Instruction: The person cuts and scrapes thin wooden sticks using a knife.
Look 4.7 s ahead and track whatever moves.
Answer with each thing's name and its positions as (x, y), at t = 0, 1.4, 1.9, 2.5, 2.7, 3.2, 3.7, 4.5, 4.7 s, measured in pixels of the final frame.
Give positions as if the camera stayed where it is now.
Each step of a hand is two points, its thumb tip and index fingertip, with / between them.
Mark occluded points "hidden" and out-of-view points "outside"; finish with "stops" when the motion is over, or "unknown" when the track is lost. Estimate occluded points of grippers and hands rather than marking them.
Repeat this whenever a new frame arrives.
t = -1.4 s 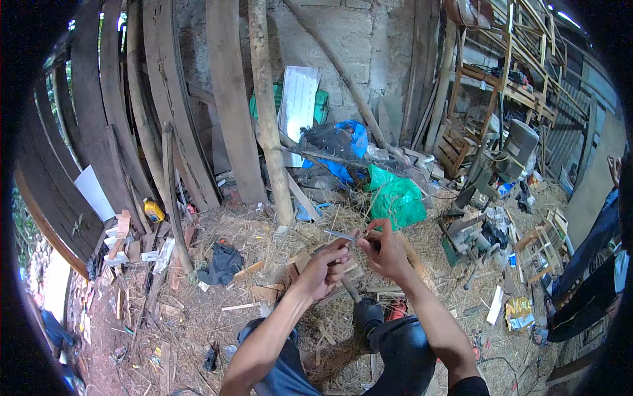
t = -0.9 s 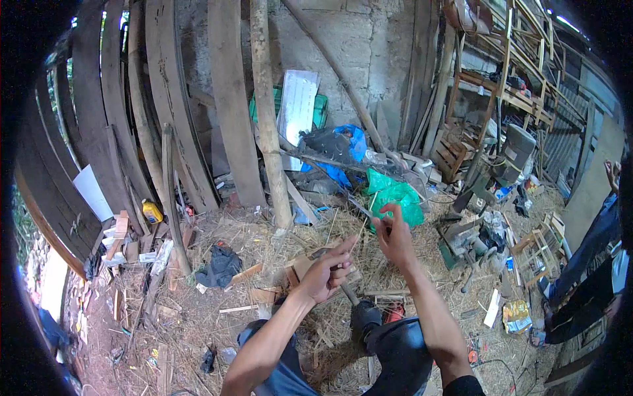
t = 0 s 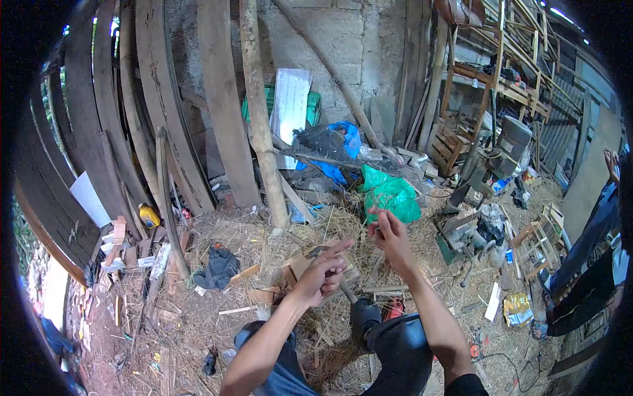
knife with dark handle: (378, 220) (350, 245) (349, 247) (351, 248) (351, 243) (378, 231) (357, 235) (358, 231) (380, 222)
thin wooden stick: (358, 234) (344, 243) (345, 236) (346, 237) (343, 243) (351, 229) (347, 247) (348, 246) (360, 243)
left hand: (342, 262)/(348, 244) (335, 251)/(343, 235) (335, 253)/(344, 236) (338, 254)/(345, 237) (337, 249)/(344, 236) (335, 251)/(342, 235) (339, 253)/(344, 252) stops
right hand: (377, 217)/(373, 210) (351, 247)/(354, 245) (354, 247)/(360, 247) (353, 250)/(357, 249) (351, 244)/(357, 244) (374, 229)/(378, 229) (361, 235)/(363, 237) (360, 230)/(355, 234) (380, 221)/(373, 227)

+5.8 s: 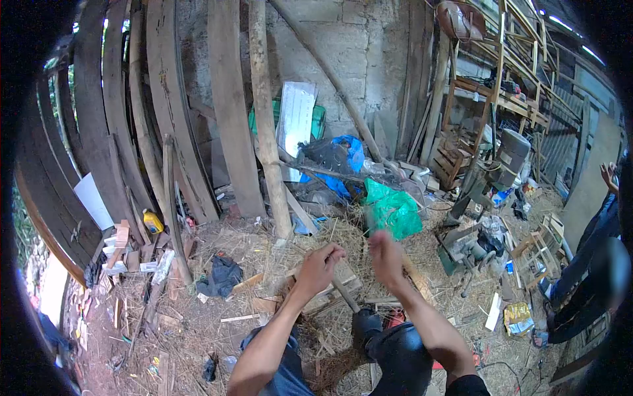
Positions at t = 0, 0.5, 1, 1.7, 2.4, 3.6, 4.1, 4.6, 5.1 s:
knife with dark handle: (374, 234) (368, 241) (362, 245) (359, 243) (352, 250) (364, 244) (362, 241) (351, 249) (359, 241)
right hand: (374, 243)/(372, 239) (371, 247)/(369, 246) (372, 252)/(369, 247) (361, 249)/(361, 247) (354, 254)/(354, 256) (365, 242)/(366, 250) (365, 246)/(364, 251) (358, 252)/(355, 248) (359, 243)/(361, 250)

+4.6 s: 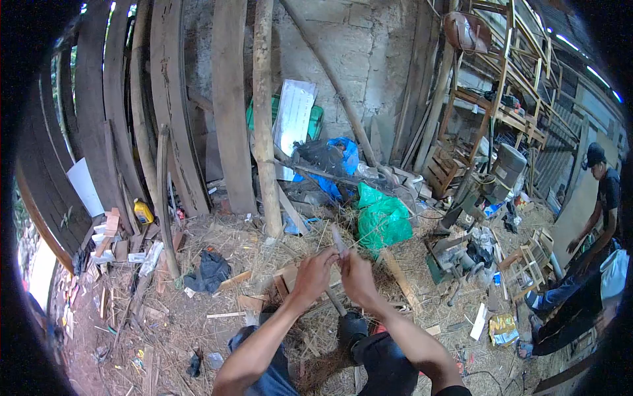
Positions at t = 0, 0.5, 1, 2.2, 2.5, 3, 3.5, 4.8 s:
knife with dark handle: (343, 254) (351, 247) (368, 240) (346, 272) (366, 249) (367, 246) (354, 261) (365, 260)
thin wooden stick: (339, 255) (342, 250) (349, 249) (285, 210) (347, 253) (351, 259) (342, 256) (361, 242)
left hand: (337, 259)/(337, 254) (333, 257)/(334, 252) (332, 259)/(333, 254) (311, 232)/(317, 234) (337, 253)/(338, 257) (340, 258)/(346, 265) (330, 258)/(331, 262) (335, 269)/(336, 274)
right hand: (350, 258)/(347, 254) (352, 249)/(353, 256) (368, 235)/(363, 245) (346, 255)/(341, 267) (359, 241)/(353, 246) (354, 238)/(352, 239) (353, 256)/(347, 254) (360, 247)/(354, 250)

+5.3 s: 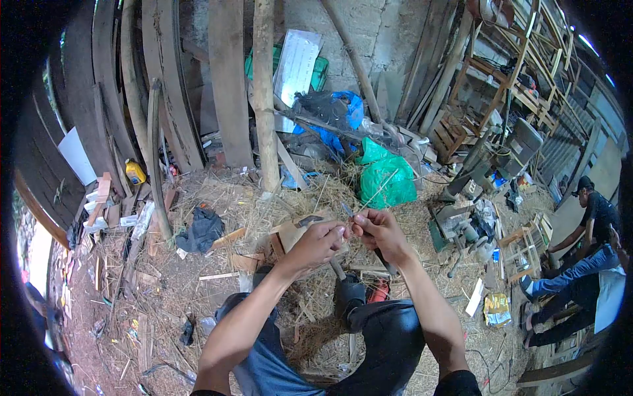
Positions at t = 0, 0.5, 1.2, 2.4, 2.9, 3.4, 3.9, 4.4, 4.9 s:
knife with dark handle: (365, 232) (384, 220) (370, 225) (359, 235) (370, 230) (360, 228) (374, 227) (378, 216) (404, 217)
thin wooden stick: (371, 200) (368, 209) (370, 199) (372, 204) (375, 206) (373, 203) (375, 207) (368, 208) (345, 212)
left hand: (342, 230)/(347, 241) (339, 234)/(339, 242) (339, 228)/(337, 231) (339, 231)/(342, 224) (340, 234)/(341, 230) (335, 229)/(340, 222) (339, 234)/(343, 229) (332, 235)/(336, 230) (315, 222)/(317, 221)
right hand: (359, 216)/(356, 224) (381, 209)/(373, 207) (366, 207)/(361, 212) (355, 216)/(351, 226) (361, 213)/(362, 226) (356, 212)/(350, 219) (366, 210)/(365, 221) (372, 203)/(372, 211) (397, 195)/(394, 195)

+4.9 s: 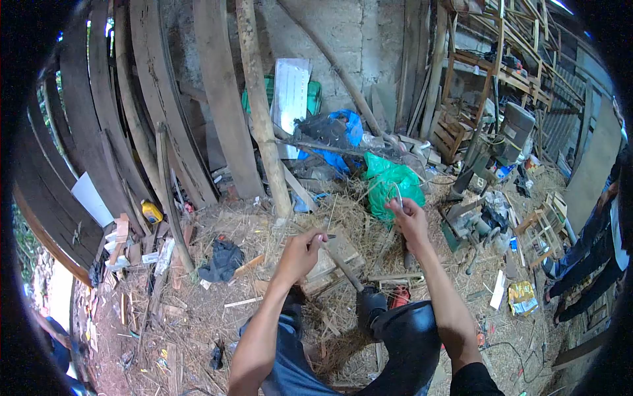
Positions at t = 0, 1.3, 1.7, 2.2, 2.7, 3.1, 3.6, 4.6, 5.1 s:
knife with dark handle: (404, 222) (372, 229) (356, 241) (371, 234) (364, 241) (386, 234) (390, 229) (358, 244) (384, 238)
thin wooden stick: (346, 226) (355, 224) (361, 215) (366, 209) (362, 211) (366, 221) (358, 224) (363, 217) (360, 227)
left hand: (320, 238)/(323, 237) (340, 241)/(340, 240) (340, 240)/(338, 238) (342, 241)/(342, 239) (338, 243)/(338, 243) (342, 245)/(338, 243) (335, 246)/(334, 243) (334, 243)/(336, 243) (338, 247)/(339, 248)
right hand: (394, 202)/(391, 204) (369, 210)/(362, 211) (351, 231)/(348, 232) (362, 220)/(360, 223) (355, 228)/(352, 231) (376, 213)/(374, 220) (378, 214)/(375, 216) (352, 231)/(348, 235) (376, 212)/(372, 217)

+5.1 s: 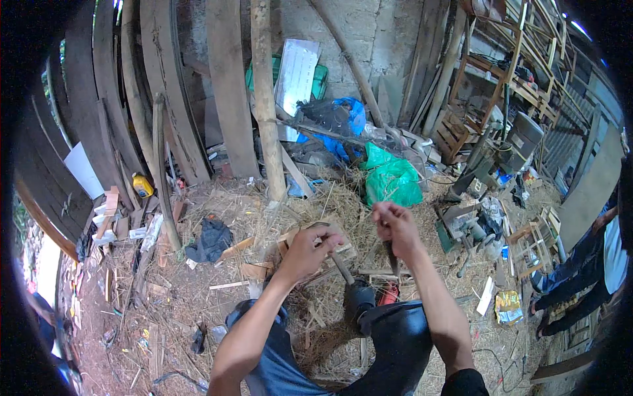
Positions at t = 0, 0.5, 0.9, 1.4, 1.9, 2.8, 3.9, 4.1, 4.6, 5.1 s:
knife with dark handle: (387, 233) (420, 221) (390, 228) (400, 225) (403, 221) (367, 232) (389, 232) (372, 230) (392, 229) (411, 224)
thin wooden stick: (363, 219) (352, 222) (365, 216) (356, 208) (356, 217) (366, 209) (356, 214) (365, 213) (374, 213) (370, 223)
left hand: (338, 239)/(338, 239) (320, 233)/(324, 237) (333, 239)/(335, 246) (322, 234)/(325, 239) (328, 237)/(330, 246) (336, 233)/(336, 233) (326, 232)/(327, 235) (334, 234)/(336, 236) (336, 240)/(335, 240) (328, 244)/(329, 245)
right hand: (381, 205)/(375, 209) (420, 198)/(416, 194) (387, 203)/(379, 204) (402, 201)/(396, 198) (408, 192)/(401, 193) (360, 215)/(354, 221) (386, 209)/(379, 204) (367, 214)/(359, 216) (384, 206)/(381, 216) (414, 194)/(407, 198)

